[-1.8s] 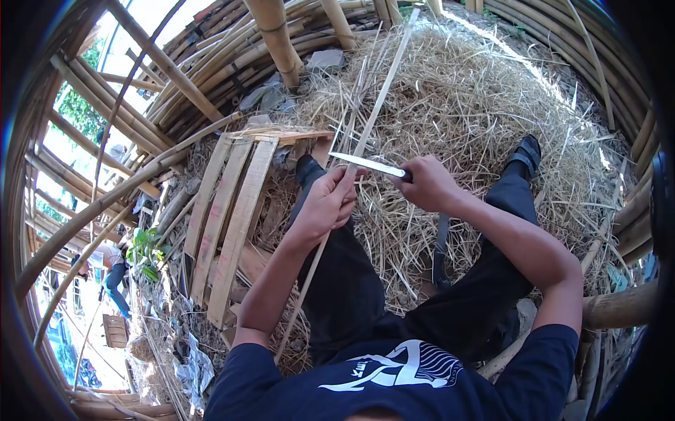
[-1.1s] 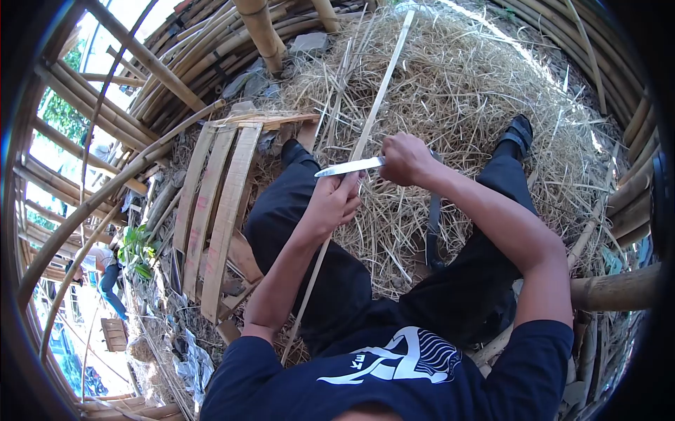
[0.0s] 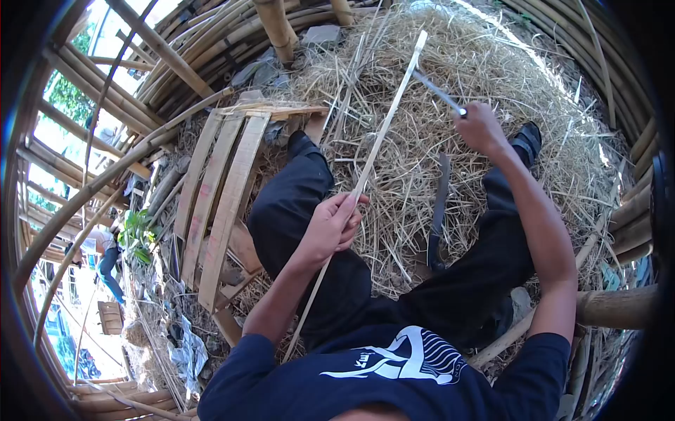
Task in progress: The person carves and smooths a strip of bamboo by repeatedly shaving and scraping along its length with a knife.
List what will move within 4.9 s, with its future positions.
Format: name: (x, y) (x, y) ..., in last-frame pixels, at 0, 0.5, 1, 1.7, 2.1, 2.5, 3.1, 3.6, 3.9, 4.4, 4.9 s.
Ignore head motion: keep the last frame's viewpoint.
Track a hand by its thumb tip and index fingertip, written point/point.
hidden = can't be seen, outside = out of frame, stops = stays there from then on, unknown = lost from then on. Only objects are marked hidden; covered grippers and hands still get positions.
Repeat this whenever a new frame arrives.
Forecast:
long thin bamboo strip: (358, 192) (370, 159) (354, 186) (368, 192) (371, 178) (352, 171) (359, 179) (350, 180) (352, 208) (336, 267) (357, 174)
knife with shiny blade and black handle: (451, 103) (376, 168) (398, 123) (402, 132) (401, 141) (376, 167) (377, 167) (376, 136) (411, 111) (426, 105) (444, 97)
left hand: (352, 198)/(367, 202) (369, 179)/(374, 179) (360, 209)/(365, 209) (366, 212)/(376, 214) (367, 198)/(377, 200) (356, 179)/(364, 181) (362, 183)/(367, 190) (354, 182)/(363, 186) (349, 228)/(358, 232) (328, 294)/(338, 298) (359, 192)/(367, 189)
right hand: (456, 116)/(462, 123) (395, 178)/(404, 178) (419, 126)/(423, 128) (382, 135)/(394, 157) (378, 138)/(393, 164) (382, 176)/(397, 178) (392, 165)/(398, 165) (395, 122)/(396, 126) (426, 110)/(426, 113) (523, 126)/(529, 126) (433, 98)/(448, 116)

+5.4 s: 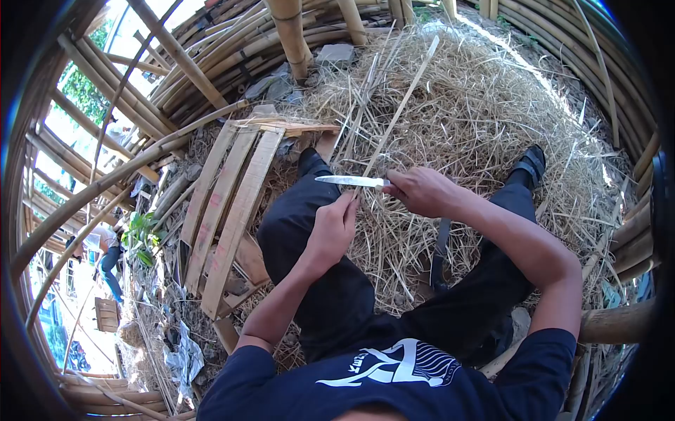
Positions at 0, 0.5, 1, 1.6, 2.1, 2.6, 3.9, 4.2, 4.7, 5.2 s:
long thin bamboo strip: (358, 191) (361, 226) (360, 226) (370, 210) (372, 211) (372, 208) (361, 251) (369, 231) (380, 227) (382, 273)
knife with shiny blade and black handle: (373, 182) (429, 122) (475, 116) (393, 202) (390, 199) (395, 192) (420, 174) (398, 205) (406, 185) (459, 156)
left hand: (356, 201)/(357, 194) (356, 242)/(358, 232) (357, 249)/(364, 243) (378, 216)/(374, 222) (378, 210)/(372, 215) (375, 215)/(370, 223) (350, 280)/(358, 274) (363, 256)/(368, 243) (382, 237)/(385, 222) (367, 300)/(375, 284)
right hand: (384, 187)/(400, 184) (442, 139)/(441, 144) (461, 110)/(462, 124) (401, 207)/(418, 207) (407, 205)/(416, 206) (412, 187)/(417, 187) (432, 187)/(444, 186) (416, 213)/(423, 212) (424, 181)/(428, 185) (472, 163)/(474, 165)

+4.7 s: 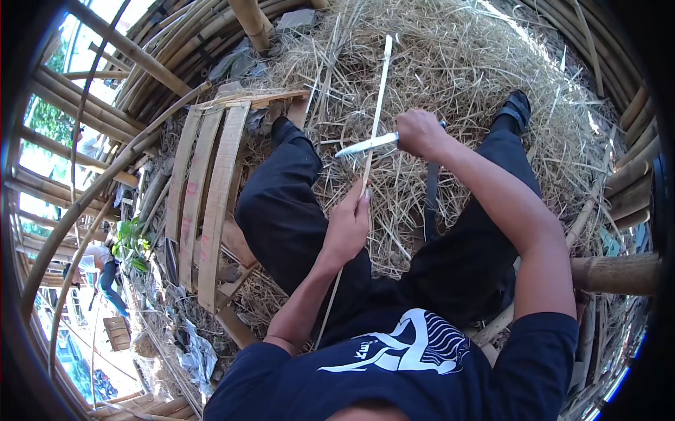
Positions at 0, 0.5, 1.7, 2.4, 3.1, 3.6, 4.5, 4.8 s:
long thin bamboo strip: (364, 187) (372, 236) (390, 197) (363, 163) (357, 169) (363, 210) (356, 172) (352, 172)
knife with shiny blade and black handle: (386, 139) (438, 104) (423, 102) (380, 142) (376, 137) (415, 89) (392, 122) (380, 135)
left hand: (367, 197)/(368, 181) (362, 268)/(368, 249) (387, 216)/(389, 199) (358, 176)/(374, 171) (357, 178)/(371, 170) (351, 242)/(366, 237) (356, 191)/(364, 182) (352, 189)/(355, 175)
right hand: (405, 133)/(409, 136) (453, 110)/(456, 112) (441, 104)/(444, 108) (397, 147)/(407, 151) (395, 129)/(400, 131) (434, 81)/(434, 87) (416, 129)/(421, 130) (405, 140)/(409, 142)

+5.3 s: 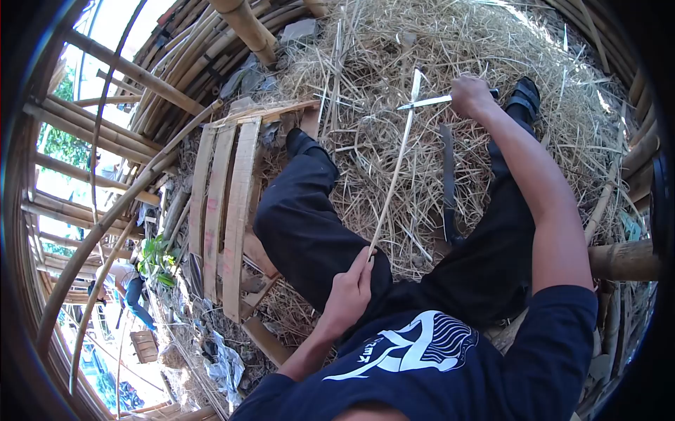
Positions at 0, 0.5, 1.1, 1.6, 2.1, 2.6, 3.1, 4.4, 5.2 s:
long thin bamboo strip: (376, 238) (359, 213) (364, 197) (370, 216) (370, 242) (367, 218) (391, 210) (359, 179) (374, 173)
knife with shiny blade and black handle: (443, 99) (396, 138) (385, 153) (413, 108) (429, 106) (418, 123) (445, 90) (379, 158) (385, 158)
left hand: (370, 265)/(371, 249) (349, 243)/(366, 242) (355, 214)/(365, 227) (356, 241)/(364, 254) (351, 275)/(358, 289) (357, 251)/(372, 236) (380, 243)/(389, 221) (362, 197)/(371, 195) (378, 181)/(380, 180)
right hand: (459, 98)/(458, 96) (418, 144)/(426, 145) (405, 146)/(410, 148) (430, 99)/(432, 104) (446, 101)/(448, 101) (440, 136)/(446, 134) (438, 118)/(460, 112) (391, 166)/(401, 164) (403, 159)/(412, 159)

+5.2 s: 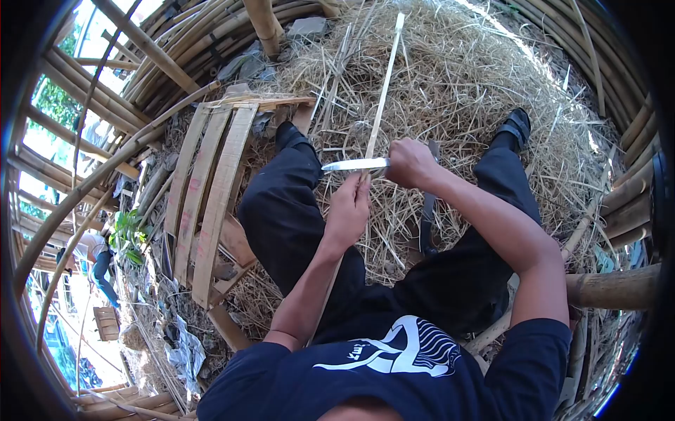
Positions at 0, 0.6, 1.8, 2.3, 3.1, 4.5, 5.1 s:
long thin bamboo strip: (365, 175) (358, 173) (357, 168) (349, 180) (340, 173) (360, 196) (362, 246)
knife with shiny blade and black handle: (376, 163) (380, 151) (369, 154) (428, 76) (414, 116) (399, 124) (431, 117)
left hand: (368, 183)/(369, 183) (356, 184)/(364, 180) (352, 188)/(361, 195) (335, 218)/(349, 210) (336, 200)/(347, 193) (359, 208)/(357, 193) (348, 283)/(353, 270)
right hand: (394, 166)/(401, 168) (396, 161)/(402, 165) (385, 161)/(391, 164) (431, 88)/(433, 97) (421, 127)/(431, 133) (412, 135)/(416, 137) (446, 118)/(448, 116)

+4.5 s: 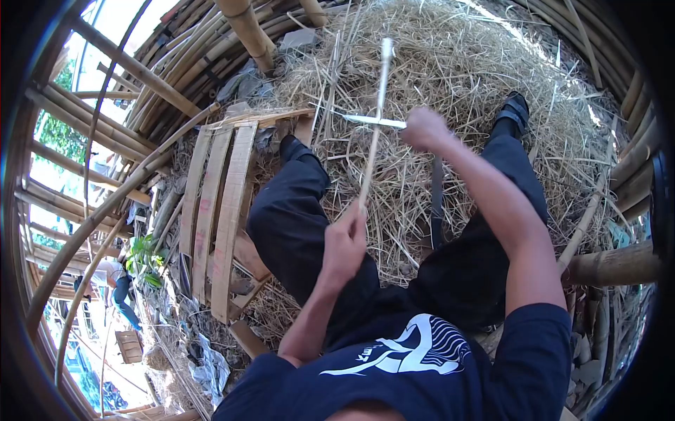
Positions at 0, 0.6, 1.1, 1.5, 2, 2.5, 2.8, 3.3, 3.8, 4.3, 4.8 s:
long thin bamboo strip: (363, 200) (369, 248) (351, 209) (353, 183) (366, 235) (358, 255) (360, 236) (351, 189) (351, 180) (351, 193) (330, 204)
knife with shiny blade and black handle: (394, 124) (426, 113) (385, 147) (375, 170) (421, 113) (428, 127) (412, 140) (364, 182) (356, 188) (368, 186) (408, 104)
left hand: (362, 212)/(360, 197) (359, 286)/(363, 273) (346, 239)/(358, 235) (350, 199)/(360, 201) (359, 259)/(370, 261) (343, 292)/(354, 294) (351, 275)/(361, 270) (354, 207)/(358, 191) (353, 200)/(357, 192) (353, 211)/(355, 203) (333, 232)/(342, 221)
right hand: (409, 133)/(413, 135) (441, 113)/(443, 110) (407, 155)/(415, 159) (396, 173)/(402, 173) (437, 117)/(441, 116) (437, 136)/(446, 139) (402, 154)/(421, 156) (373, 191)/(385, 184) (367, 191)/(379, 187) (374, 190)/(388, 183) (412, 109)/(426, 125)

